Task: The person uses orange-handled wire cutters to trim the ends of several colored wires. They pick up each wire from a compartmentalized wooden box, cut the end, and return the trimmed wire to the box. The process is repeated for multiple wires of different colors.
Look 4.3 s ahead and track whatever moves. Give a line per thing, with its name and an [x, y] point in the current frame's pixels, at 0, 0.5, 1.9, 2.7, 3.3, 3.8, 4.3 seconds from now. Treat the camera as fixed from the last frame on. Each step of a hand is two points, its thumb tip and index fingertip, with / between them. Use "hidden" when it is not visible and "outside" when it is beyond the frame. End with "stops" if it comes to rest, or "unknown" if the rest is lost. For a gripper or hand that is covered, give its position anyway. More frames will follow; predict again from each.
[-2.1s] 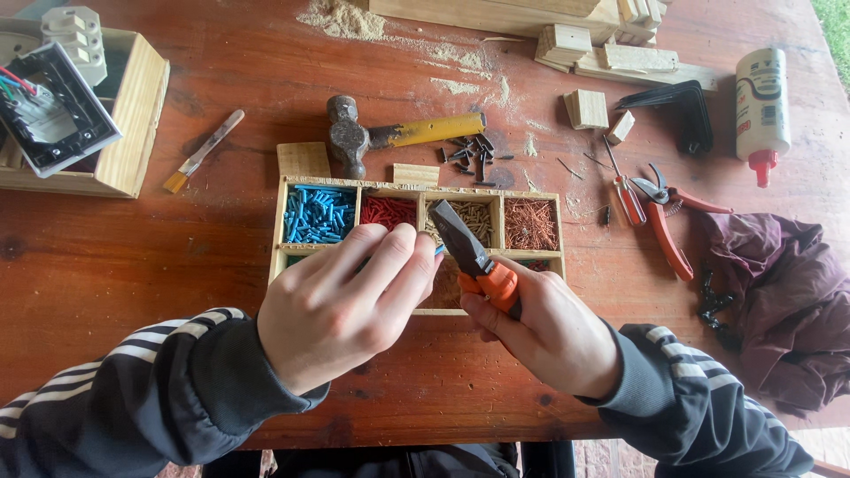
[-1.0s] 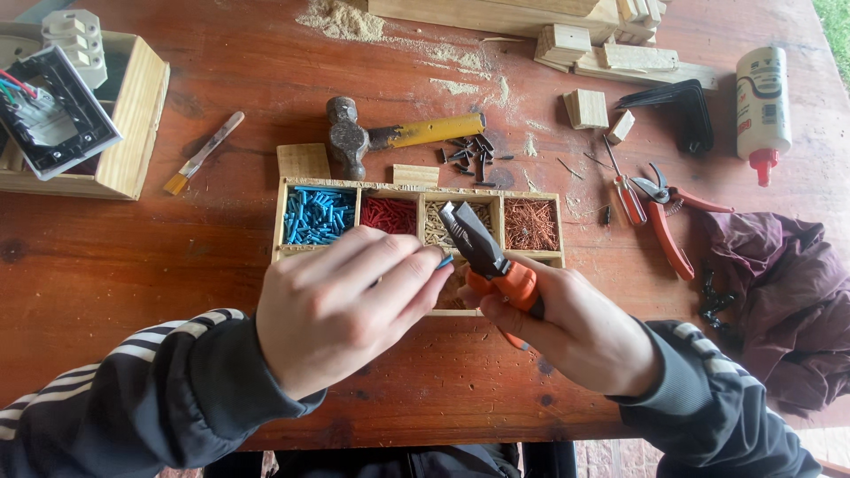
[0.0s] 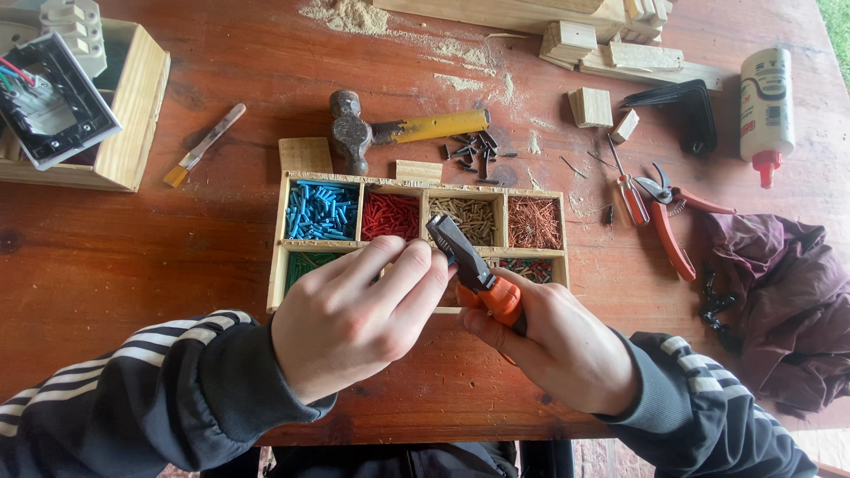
orange-handled cutting pliers: [486, 284] [486, 281] [479, 293] [477, 295] stops
left hand: [431, 260]/[431, 268] [427, 257]/[431, 260] [433, 286]/[432, 272] [447, 276]/[431, 268] [448, 297]/[429, 280] stops
right hand: [466, 317]/[484, 316] [470, 309]/[487, 308] [455, 321]/[472, 348] [451, 318]/[456, 328] [441, 342]/[431, 365] [447, 336]/[462, 351] [447, 335]/[431, 351]

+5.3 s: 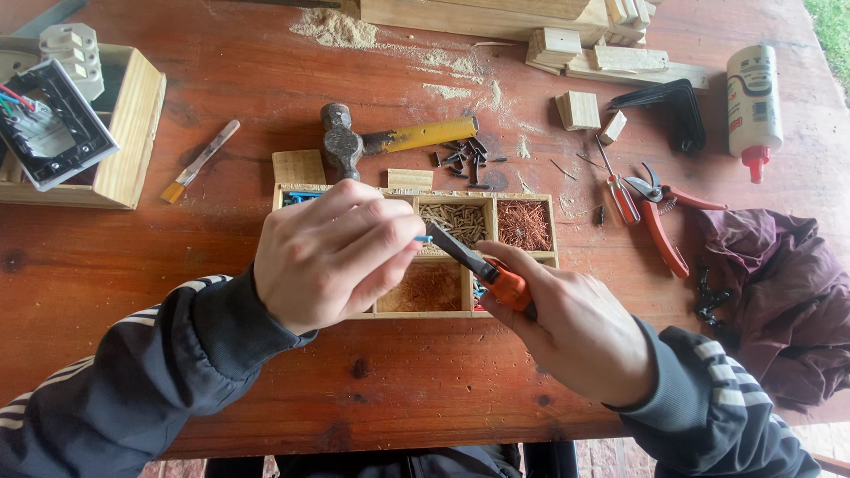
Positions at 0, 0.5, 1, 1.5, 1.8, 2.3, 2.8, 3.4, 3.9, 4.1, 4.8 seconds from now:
orange-handled cutting pliers: [494, 276] [525, 263] [625, 197] [605, 193] [600, 197] [594, 202] [589, 201] stops
short blue wire piece: [422, 239] [433, 234] [401, 214] [311, 198] hidden hidden hidden hidden hidden hidden hidden
left hand: [416, 238]/[413, 235] [423, 233]/[432, 226] [389, 205]/[384, 214] [305, 194]/[303, 190] [305, 198]/[304, 197] [387, 234]/[386, 266] [489, 269]/[485, 283] [490, 279]/[491, 287] [488, 271]/[495, 278] [506, 294]/[511, 297] [501, 309]/[509, 304]
right hand: [487, 303]/[478, 251] [523, 289]/[517, 229] [607, 213]/[597, 202] [586, 204]/[585, 203] [581, 203]/[583, 207] [574, 200]/[593, 222] [573, 208]/[581, 202] stops

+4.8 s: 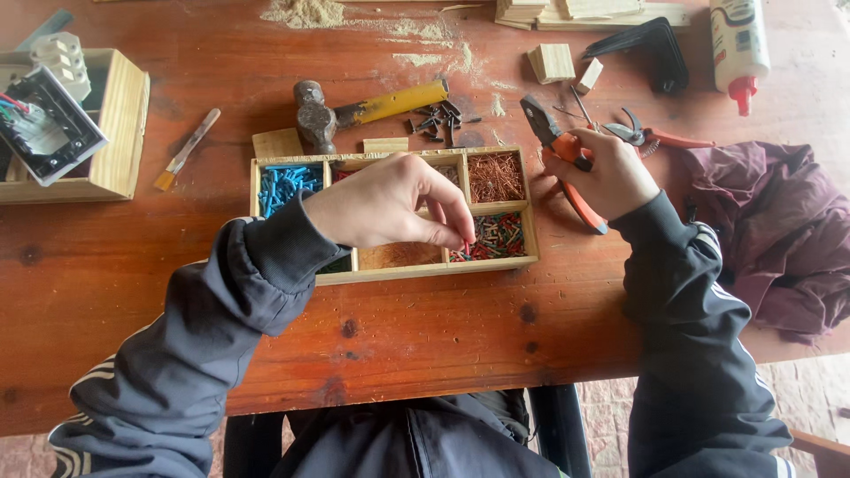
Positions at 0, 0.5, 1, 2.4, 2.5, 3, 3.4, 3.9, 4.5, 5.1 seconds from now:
orange-handled cutting pliers: [564, 153] [568, 153] [571, 152] [568, 154] [569, 152] [569, 153] [565, 154] [551, 170] [548, 182] [533, 170]
short red wire piece: [467, 247] [382, 181] hidden hidden hidden hidden hidden hidden hidden hidden
short blue wire piece: hidden hidden hidden [455, 207] [397, 162] [361, 178] hidden hidden hidden hidden
left hand: [467, 253]/[473, 247] [372, 180]/[373, 183] [355, 147]/[356, 146] [444, 205]/[448, 205] [400, 162]/[407, 161] [359, 147]/[361, 137] [415, 168]/[380, 181] [494, 378]/[464, 377] [454, 351]/[416, 352] [454, 348]/[423, 342]
right hand: [548, 162]/[560, 148] [551, 160]/[570, 164] [554, 155]/[581, 165] [553, 162]/[565, 148] [553, 158]/[580, 165] [553, 158]/[579, 165] [547, 159]/[575, 166] [542, 192]/[551, 158] [536, 207]/[549, 163] [507, 232]/[493, 235]

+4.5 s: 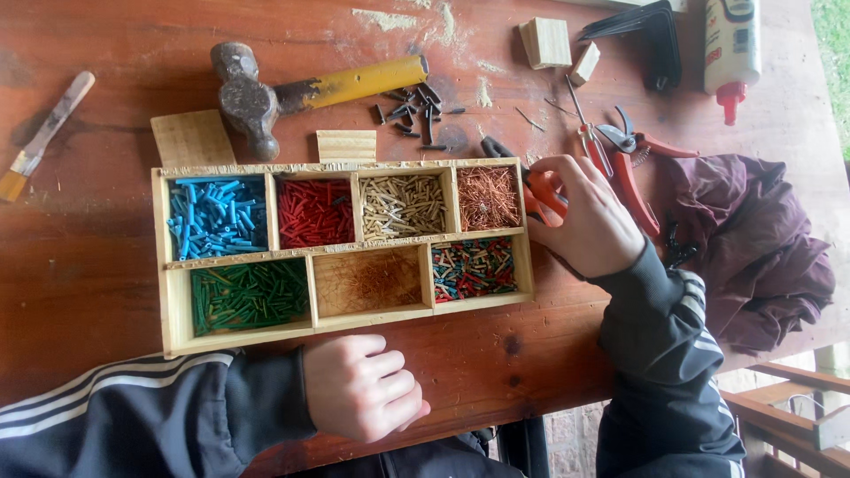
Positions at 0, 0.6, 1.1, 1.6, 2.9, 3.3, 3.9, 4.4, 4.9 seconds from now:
left hand: [433, 403]/[388, 403] [433, 399]/[395, 391] [438, 401]/[398, 391] [435, 393]/[394, 392] [416, 368]/[407, 383] [415, 363]/[404, 382] [420, 366]/[411, 378] [419, 365]/[407, 380] [418, 373]/[401, 385]
right hand: [519, 220]/[537, 170] [497, 266]/[481, 268] [463, 270]/[454, 274] [472, 299]/[464, 253] [221, 208]/[230, 210] [334, 189]/[353, 198] [336, 181]/[349, 190] [304, 187]/[284, 175] [489, 252]/[498, 270]

